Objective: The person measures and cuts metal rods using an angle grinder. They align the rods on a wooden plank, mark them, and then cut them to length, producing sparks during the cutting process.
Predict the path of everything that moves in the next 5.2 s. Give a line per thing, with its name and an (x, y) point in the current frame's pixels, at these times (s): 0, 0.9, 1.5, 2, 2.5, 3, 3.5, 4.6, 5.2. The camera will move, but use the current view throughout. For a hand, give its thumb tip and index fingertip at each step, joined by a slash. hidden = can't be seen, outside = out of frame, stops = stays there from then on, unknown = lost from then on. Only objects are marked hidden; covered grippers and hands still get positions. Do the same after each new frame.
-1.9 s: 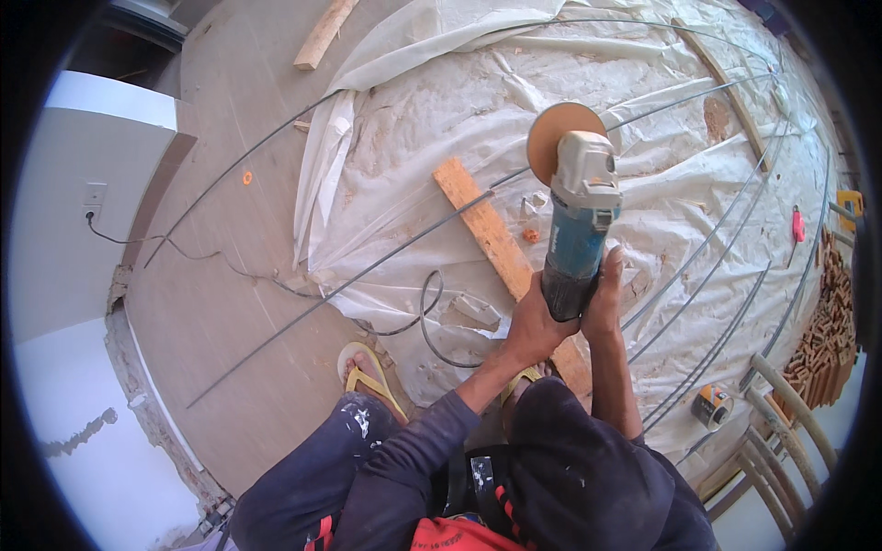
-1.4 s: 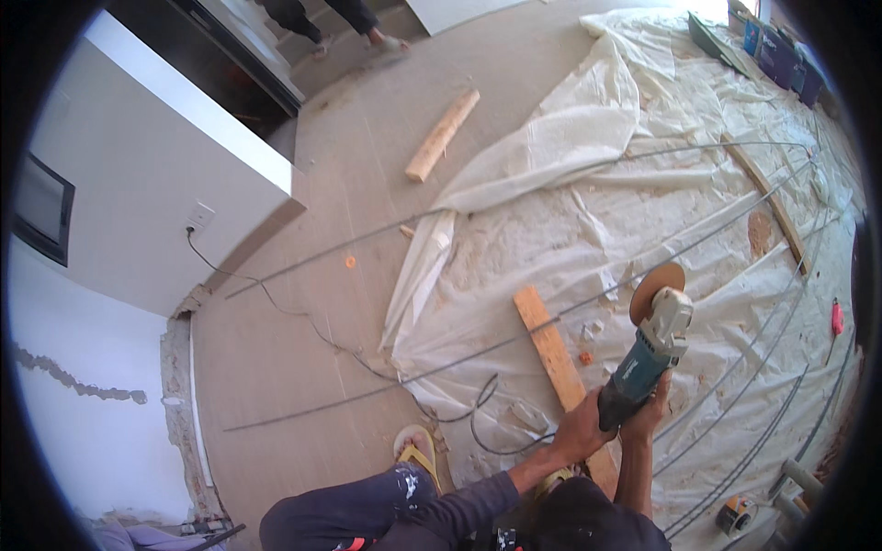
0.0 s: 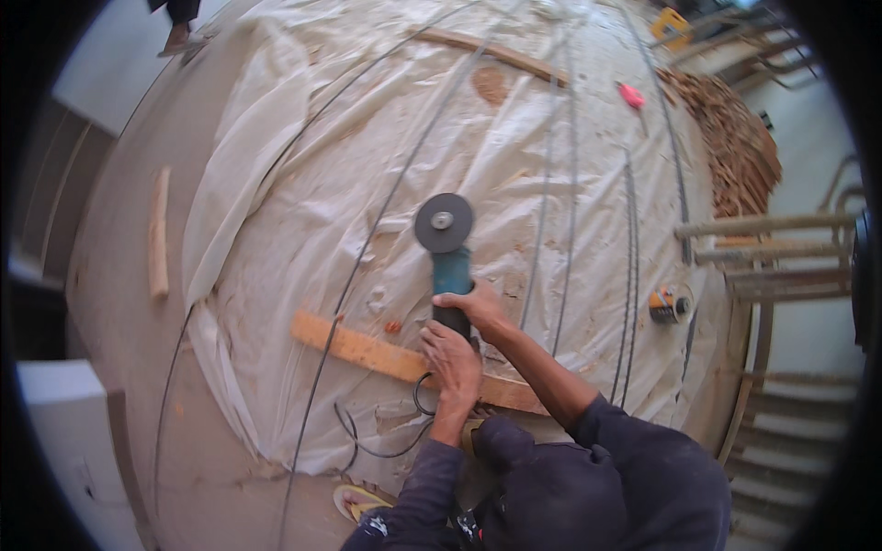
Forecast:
shorter metal rod: (303, 420) (303, 420) (303, 420) (299, 449) (296, 469) (296, 485) (302, 487) (315, 481) (325, 455)
long metal rod: (196, 302) (196, 302) (196, 302) (196, 302) (196, 302) (196, 302) (211, 274) (322, 342) (319, 320)
left hand: (469, 339)/(441, 325) (461, 328)/(428, 307) (466, 330)/(420, 307) (313, 409)/(306, 408) (328, 409)/(326, 411) (343, 408)/(331, 402) (345, 427)/(332, 420) (347, 441)/(342, 436) (334, 444)/(333, 441)
right hand: (440, 301)/(452, 291) (439, 286)/(459, 278) (452, 283)/(464, 277) (472, 309)/(477, 296) (427, 301)/(426, 296) (281, 270)/(266, 266) (240, 234)/(234, 227) (317, 323)/(317, 321) (322, 335)/(318, 327)

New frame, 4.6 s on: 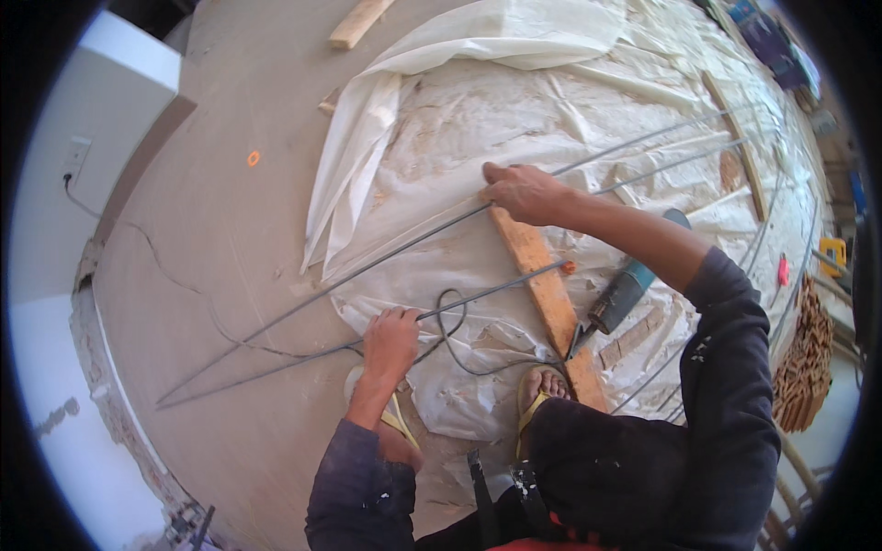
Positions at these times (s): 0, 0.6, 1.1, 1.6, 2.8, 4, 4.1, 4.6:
shorter metal rod: (358, 343) (398, 326) (358, 331) (354, 344) (290, 332) (285, 324) stops
long metal rod: (462, 218) (476, 198) (486, 195) (486, 195) (486, 195) (467, 212) stops
left hand: (419, 326)/(416, 317) (404, 319)/(400, 315) (473, 285)/(472, 276) (379, 347)/(376, 342) (223, 362)/(225, 361) (215, 361)/(215, 362) stops
right hand: (501, 202)/(500, 199) (522, 219)/(520, 208) (543, 288)/(509, 268) (496, 280)/(479, 269) (477, 250)/(463, 242) (449, 244)/(439, 239) (449, 244)/(440, 239) (443, 248)/(417, 231)

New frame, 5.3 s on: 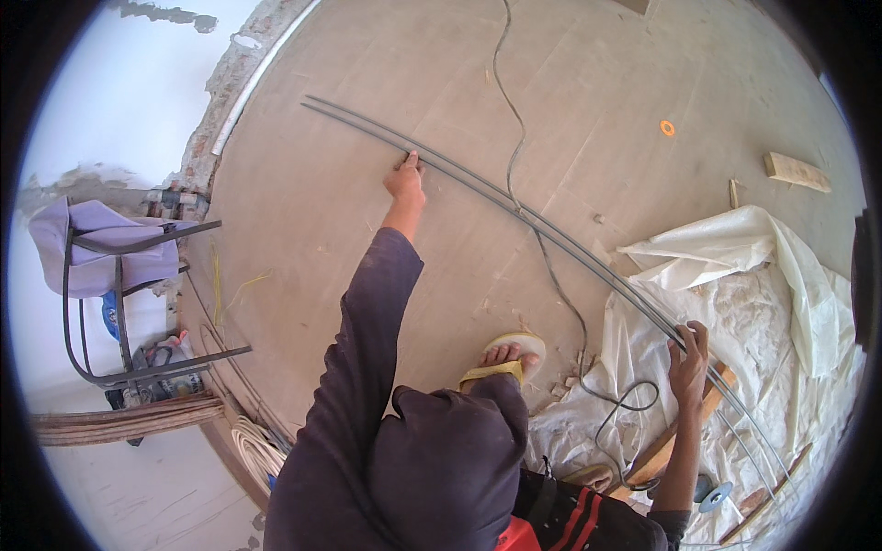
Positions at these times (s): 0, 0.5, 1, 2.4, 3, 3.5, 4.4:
shorter metal rod: (544, 234) (538, 233) (535, 235) (538, 239) (545, 233) (545, 233) (448, 166)
long metal rod: (679, 335) (673, 326) (673, 330) (674, 334) (680, 333) (680, 333) (470, 180)
left hand: (416, 153)/(412, 153) (415, 150)/(413, 149) (417, 153)/(418, 155) (418, 154)/(416, 156) (390, 168)/(392, 170) (298, 255)/(285, 262) (310, 271)/(302, 276)
right hand: (676, 344)/(681, 326) (651, 318)/(647, 299) (659, 317)/(648, 302) (654, 321)/(653, 306) (679, 320)/(683, 300) (646, 258)/(641, 241) (346, 118)/(348, 115)

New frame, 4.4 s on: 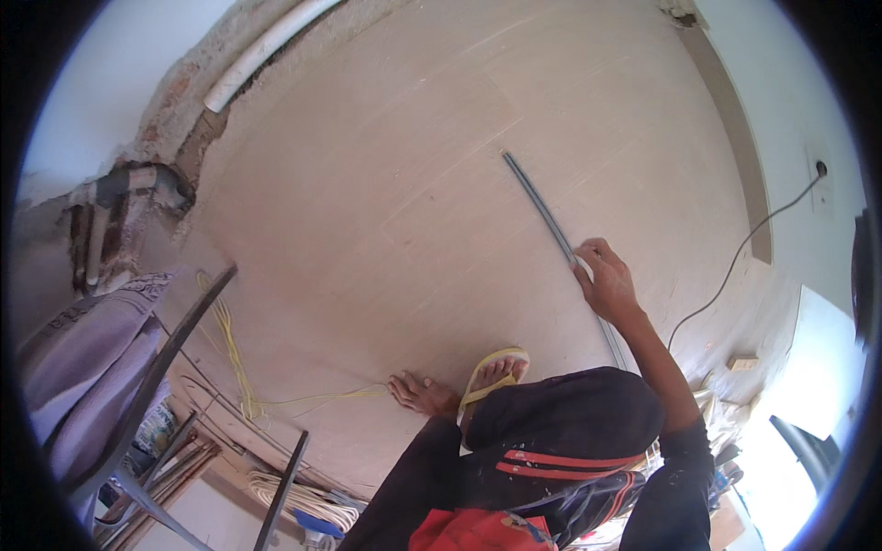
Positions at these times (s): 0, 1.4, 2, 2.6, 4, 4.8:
shorter metal rod: (604, 326) (571, 255) (544, 321) (544, 321) (626, 405) (621, 400)
long metal rod: (620, 358) (578, 255) (586, 381) (586, 381) (653, 446) (651, 443)
left hand: (425, 378)/(401, 373) (429, 389)/(402, 383) (407, 351)/(386, 338) (420, 316)/(402, 305) (652, 446)/(659, 438) (643, 446)/(652, 439)
right hand: (577, 267)/(578, 259) (546, 220)/(558, 208) (665, 462)/(676, 449) (658, 485)/(659, 484) (646, 463)/(649, 460) (648, 459)/(652, 459)

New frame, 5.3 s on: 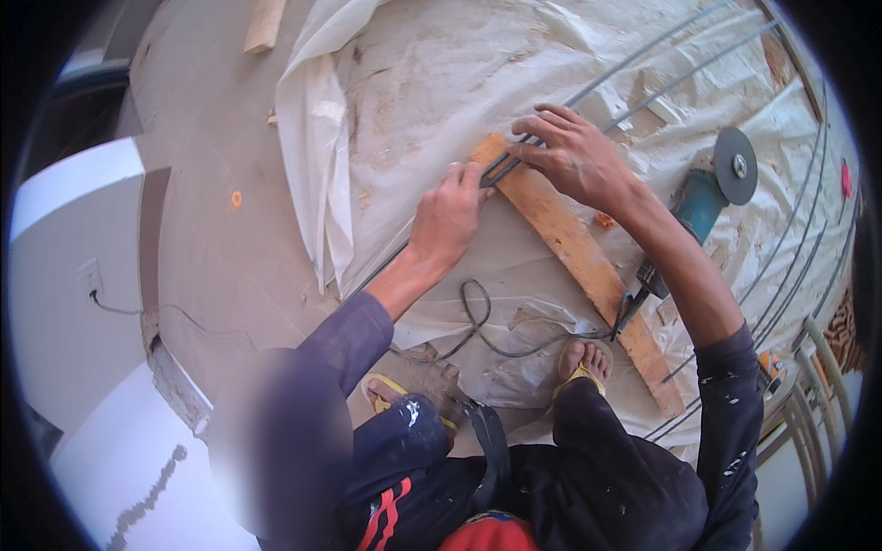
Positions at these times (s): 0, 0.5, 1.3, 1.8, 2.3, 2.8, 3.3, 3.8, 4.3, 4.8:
shorter metal rod: (379, 273) (400, 252) (381, 270) (381, 275) (402, 271) (386, 275) (365, 278) (365, 278) (371, 254) (365, 267)
long metal rod: (499, 161) (502, 161) (400, 237) (417, 237) (514, 158) (549, 133) (475, 176) (475, 176) (490, 153) (491, 155)
left hand: (485, 195)/(471, 175) (427, 346)/(424, 326) (273, 365)/(280, 374) (276, 365)/(282, 373) (277, 372)/(286, 372) (270, 373)/(278, 372) (289, 386)/(288, 382) (361, 427)/(344, 396) (439, 212)/(424, 219) (436, 214)/(427, 231)
right hand: (535, 162)/(513, 149) (562, 134)/(539, 126) (571, 119)/(548, 112) (572, 127)/(553, 117) (547, 149)/(525, 135) (548, 149)/(526, 113) (578, 192)/(573, 179) (619, 373)/(650, 341) (614, 354)/(638, 317) (612, 351)/(634, 317)

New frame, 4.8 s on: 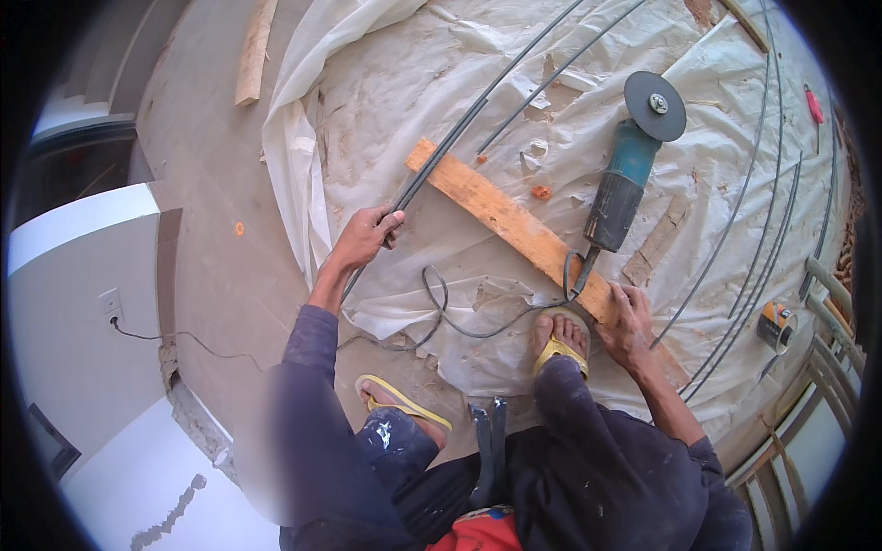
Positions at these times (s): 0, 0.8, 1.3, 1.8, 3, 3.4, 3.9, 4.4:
shorter metal rod: (356, 277) (352, 281) (354, 274) (367, 273) (339, 333) (339, 333) (331, 347) (322, 346)
long metal rod: (436, 153) (421, 171) (424, 164) (432, 170) (441, 172) (441, 172) (339, 318) (341, 308)
long orange wooden plank: (543, 249) (529, 254) (528, 265) (522, 252) (473, 228) (473, 228) hidden hidden
left hand: (401, 212)/(398, 230) (399, 212)/(397, 227) (405, 210)/(402, 223) (410, 213)/(407, 228) (324, 430)/(330, 422) (307, 436)/(311, 432) (286, 426)/(290, 422) (281, 426)/(284, 422)
right hand: (598, 322)/(611, 282) (608, 336)/(616, 296) (594, 354)/(610, 313) (589, 341)/(600, 302) (474, 236)/(457, 229) (258, 409)/(250, 408) (287, 415)/(279, 407) (287, 418)/(279, 413)

